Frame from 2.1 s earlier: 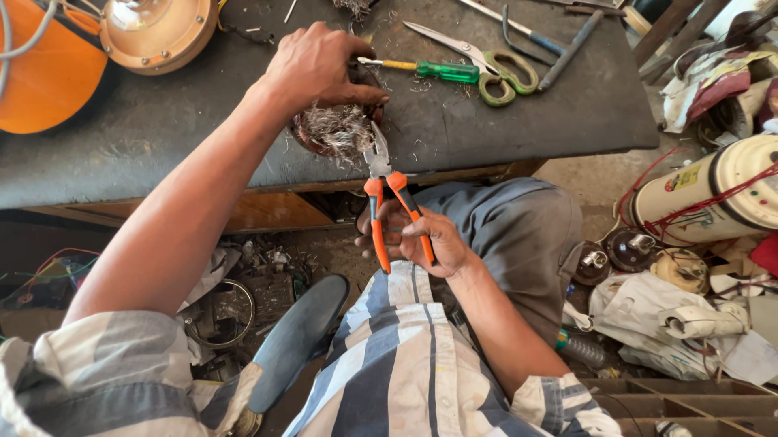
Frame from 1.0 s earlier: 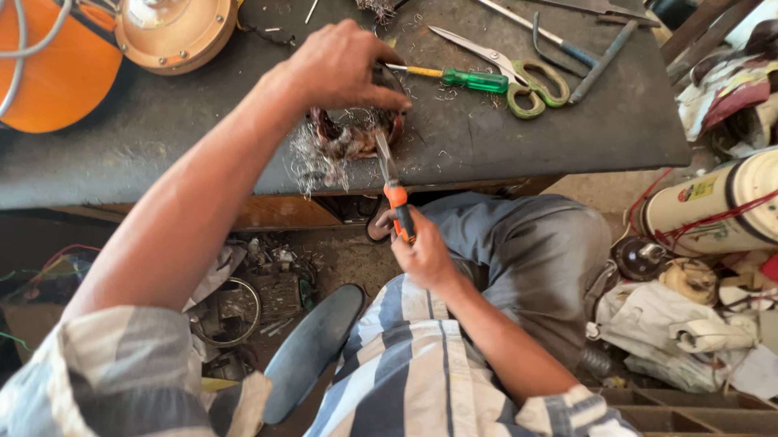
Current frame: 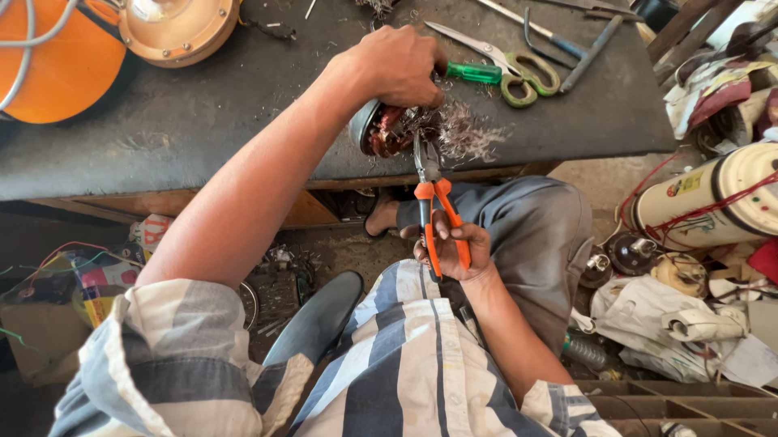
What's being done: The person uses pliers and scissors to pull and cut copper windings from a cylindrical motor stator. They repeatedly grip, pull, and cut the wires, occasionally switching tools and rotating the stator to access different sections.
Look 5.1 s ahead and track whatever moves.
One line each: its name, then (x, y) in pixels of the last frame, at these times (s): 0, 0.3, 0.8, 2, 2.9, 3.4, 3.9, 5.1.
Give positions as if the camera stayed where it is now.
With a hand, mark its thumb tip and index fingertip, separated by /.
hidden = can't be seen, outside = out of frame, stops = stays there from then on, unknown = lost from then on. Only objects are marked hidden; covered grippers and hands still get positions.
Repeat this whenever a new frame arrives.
cylindrical motor stator with copper windings: (383, 121) (378, 115) (378, 109) (403, 94) (397, 86) (384, 74) (383, 76) (388, 71)
orange-handled pliers: (433, 192) (441, 200) (451, 203) (505, 107) (402, 180) (439, 187) (471, 113) (461, 109)
green-handled screwdriver with yellow sleeve: (452, 70) (452, 70) (452, 70) (452, 70) (452, 70) (452, 70) (452, 70) (496, 148)
tangled clump of winding wire: (462, 131) (450, 90) (440, 55) (379, 21) (379, 21) (379, 21) (379, 21) hidden
left hand: (429, 94)/(436, 68) (410, 52)/(418, 45) (398, 55)/(418, 18) (392, 57)/(360, 1) (372, 28)/(374, 3) (377, 18)/(403, 12) (384, 19)/(407, 6) (387, 35)/(405, 9)
right hand: (457, 228)/(442, 230) (465, 250)/(441, 248) (440, 256)/(423, 228) (474, 187)/(488, 143) (424, 250)/(400, 227) (457, 258)/(437, 229) (484, 181)/(501, 143) (518, 189)/(533, 152)

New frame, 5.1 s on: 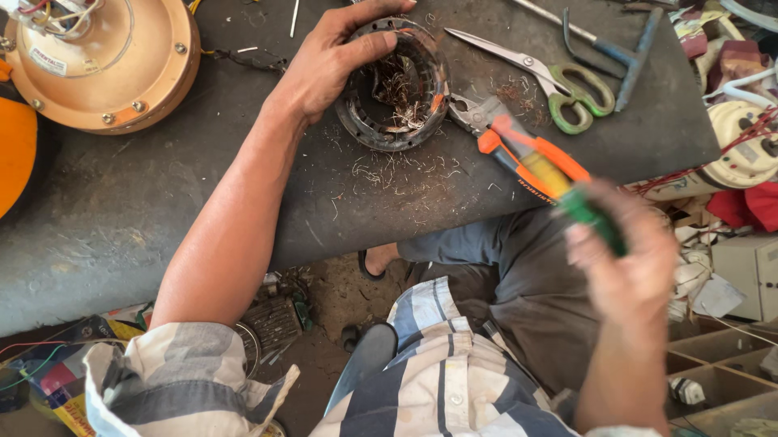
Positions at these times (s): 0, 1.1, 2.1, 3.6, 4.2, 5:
cylindrical motor stator with copper windings: (393, 85) (397, 87) (395, 88) (405, 118) (422, 114) (437, 135)
green-handled scissors: (543, 75) (543, 75) hidden (543, 67) (627, 157) (444, 254)
green-handled screwdriver with yellow sleeve: (569, 198) (439, 225) (441, 121) (588, 61) stops
left hand: (391, 44)/(405, 5) (409, 49)/(413, 10) (402, 31)/outside (409, 78)/(434, 43) (399, 120)/(442, 56) (407, 159)/(448, 95)
right hand: (573, 223)/(585, 180) (437, 282)/(415, 267) (453, 46)/(428, 66) (572, 107)/(569, 70) (591, 229)/(622, 169) (454, 311)/(432, 258)

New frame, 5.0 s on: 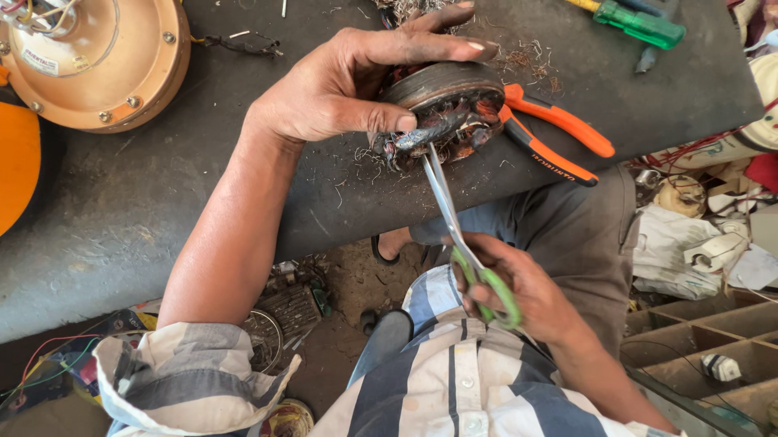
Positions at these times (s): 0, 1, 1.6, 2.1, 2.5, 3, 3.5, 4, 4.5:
cylindrical motor stator with copper windings: (442, 112) (452, 115) (458, 110) (457, 105) (461, 111) (456, 108) stops
green-handled scissors: (457, 237) (448, 236) (454, 228) (460, 232) (457, 225) (467, 232) (461, 223) (475, 234) (463, 233)
left hand: (412, 140)/(452, 67) (438, 134)/(485, 40) (445, 124)/(486, 34) (443, 122)/(482, 33) (443, 129)/(484, 40) (441, 128)/(477, 42) (447, 125)/(477, 41) (445, 130)/(477, 47) (445, 122)/(470, 36)
right hand: (469, 295)/(445, 241) (439, 280)/(435, 235) (444, 254)/(430, 233) (444, 264)/(434, 233) (445, 254)/(433, 231) (447, 257)/(465, 221) (452, 254)/(439, 233) (447, 271)/(462, 227) (442, 285)/(441, 235)

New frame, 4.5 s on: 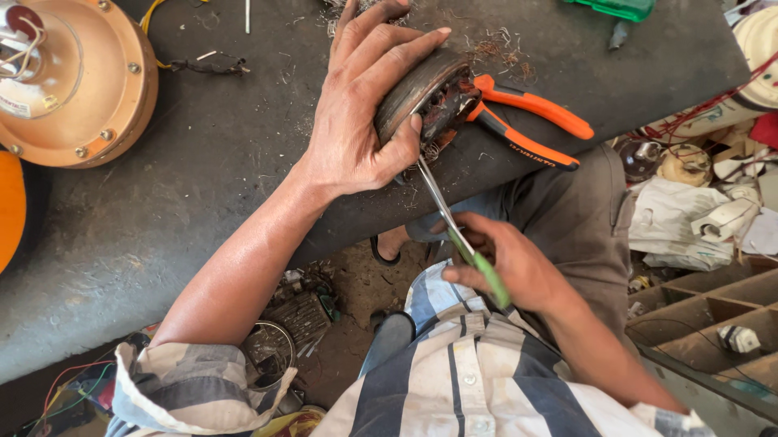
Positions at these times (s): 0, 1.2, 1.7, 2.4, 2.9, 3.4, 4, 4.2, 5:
green-handled scissors: (456, 228) (455, 215) (455, 213) (446, 218) (448, 214) (445, 210) (444, 205) (441, 204) (506, 262)
left hand: (420, 120)/(435, 31) (418, 126)/(438, 35) (425, 126)/(448, 35) (415, 122)/(438, 30) (420, 127)/(442, 36) (418, 125)/(437, 30) (418, 130)/(439, 29) (419, 132)/(440, 33) (407, 137)/(431, 44)
right hand: (440, 283)/(436, 232) (451, 244)/(430, 220) (451, 248)/(434, 223) (439, 249)/(422, 225) (442, 240)/(423, 222) (450, 235)/(425, 225) (475, 220)/(422, 220) (459, 222)/(418, 220) (526, 308)/(489, 269)

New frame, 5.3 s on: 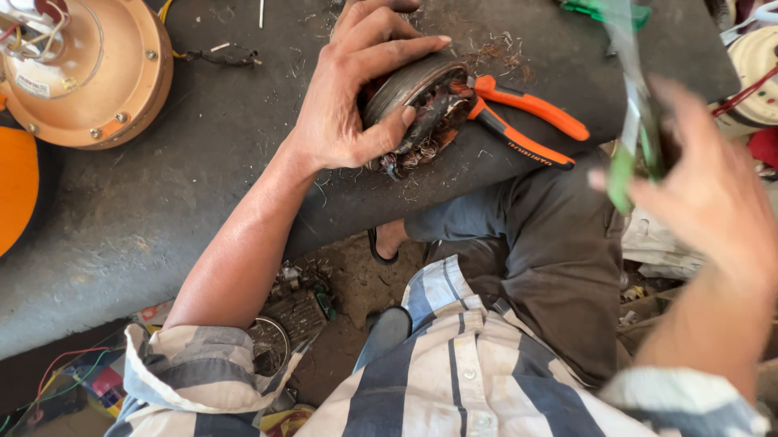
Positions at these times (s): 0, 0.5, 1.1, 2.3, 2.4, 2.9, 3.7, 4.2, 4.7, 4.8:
cylindrical motor stator with copper windings: (419, 109) (410, 108) (405, 104) (406, 109) (405, 108) (412, 109) (409, 109) stops
green-handled scissors: (635, 109) (549, 50) stops
left hand: (405, 124)/(430, 46) (394, 121)/(420, 29) (400, 108)/(416, 19) (398, 117)/(419, 6) (397, 117)/(416, 2) (398, 122)/(418, 16) (391, 118)/(411, 13) stops
right hand: (608, 184)/(667, 92) (480, 148)/(491, 113) (420, 164)/(412, 135) (417, 153)/(420, 128) (416, 150)/(418, 125) (411, 213)/(411, 164) (381, 252)/(397, 170) (423, 162)/(421, 140) (512, 117)/(517, 110) (492, 140)/(497, 115)

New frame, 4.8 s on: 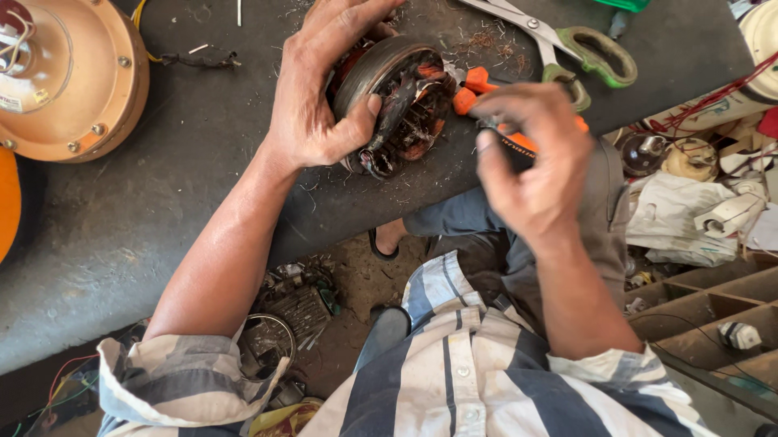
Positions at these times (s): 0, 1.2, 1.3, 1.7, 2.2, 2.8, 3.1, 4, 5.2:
cylindrical motor stator with copper windings: (394, 103) (398, 101) (399, 101) (397, 103) (388, 113) (375, 130) (374, 127) (405, 126) (410, 128)
orange-handled pliers: (480, 95) (480, 95) (480, 95) (480, 95) (481, 97) (505, 127) (524, 212) (481, 205) (460, 186)
left hand: (376, 112)/(389, 7) (376, 112)/(384, 11) (377, 110)/(387, 6) (373, 115)/(396, 5) (376, 120)/(402, 23) (367, 101)/(386, 39) (373, 98)/(369, 58) (373, 139)/(426, 58) (391, 135)/(430, 55)
right hand: (488, 134)/(491, 108) (424, 147)/(459, 42) (431, 145)/(460, 46) (498, 162)/(498, 129) (504, 167)/(518, 116) (538, 190)/(553, 171) (556, 298)/(546, 259) (580, 272)/(558, 195) (597, 234)/(555, 194)

